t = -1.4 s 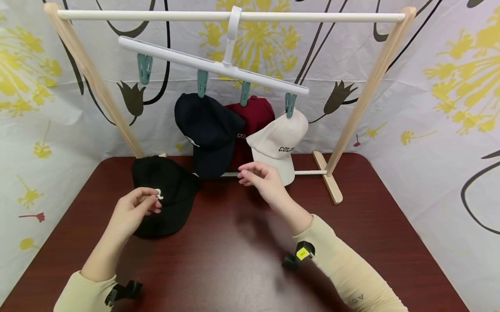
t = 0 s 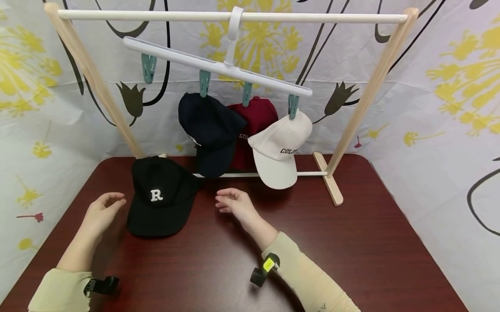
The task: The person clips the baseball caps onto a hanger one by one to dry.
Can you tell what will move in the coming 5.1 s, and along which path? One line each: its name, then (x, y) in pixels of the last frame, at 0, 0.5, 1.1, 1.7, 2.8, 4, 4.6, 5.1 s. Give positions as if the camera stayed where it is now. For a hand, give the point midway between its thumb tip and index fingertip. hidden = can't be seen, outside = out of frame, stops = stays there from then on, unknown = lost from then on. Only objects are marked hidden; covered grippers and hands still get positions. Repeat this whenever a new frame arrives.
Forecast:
left hand: (128, 196) (132, 196) (132, 197) (132, 198) (132, 208) (135, 215) stops
right hand: (222, 196) (214, 201) (205, 203) (201, 203) (199, 207) (200, 207) (195, 208) (194, 207)

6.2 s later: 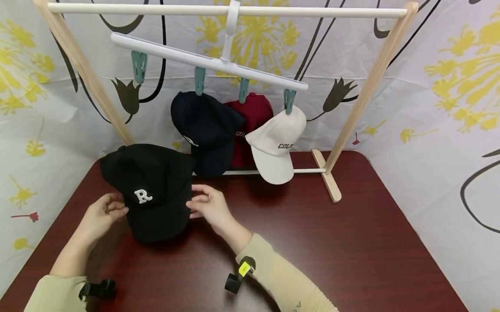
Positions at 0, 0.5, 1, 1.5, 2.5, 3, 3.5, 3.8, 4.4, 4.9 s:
black baseball cap with white R: (151, 192) (151, 186) (150, 183) (150, 179) (153, 167) (155, 160) (157, 154) (159, 151) (165, 145) (170, 143)
left hand: (131, 202) (131, 197) (129, 194) (128, 191) (131, 176) (134, 168) (131, 161) (133, 156) (136, 148) (132, 132)
right hand: (191, 196) (190, 195) (190, 191) (189, 188) (193, 184) (195, 181) (196, 176) (198, 174) (201, 170) (204, 168)

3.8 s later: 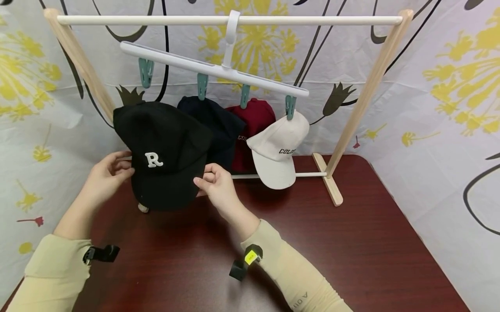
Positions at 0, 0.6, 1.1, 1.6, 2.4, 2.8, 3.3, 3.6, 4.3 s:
black baseball cap with white R: (162, 155) (167, 150) (173, 147) (173, 149) (175, 151) stops
left hand: (136, 160) (140, 153) (136, 137) (128, 123) (130, 87) (133, 71) (143, 66) (146, 70) (142, 65)
right hand: (200, 177) (203, 174) (205, 172) (207, 174) (208, 176) stops

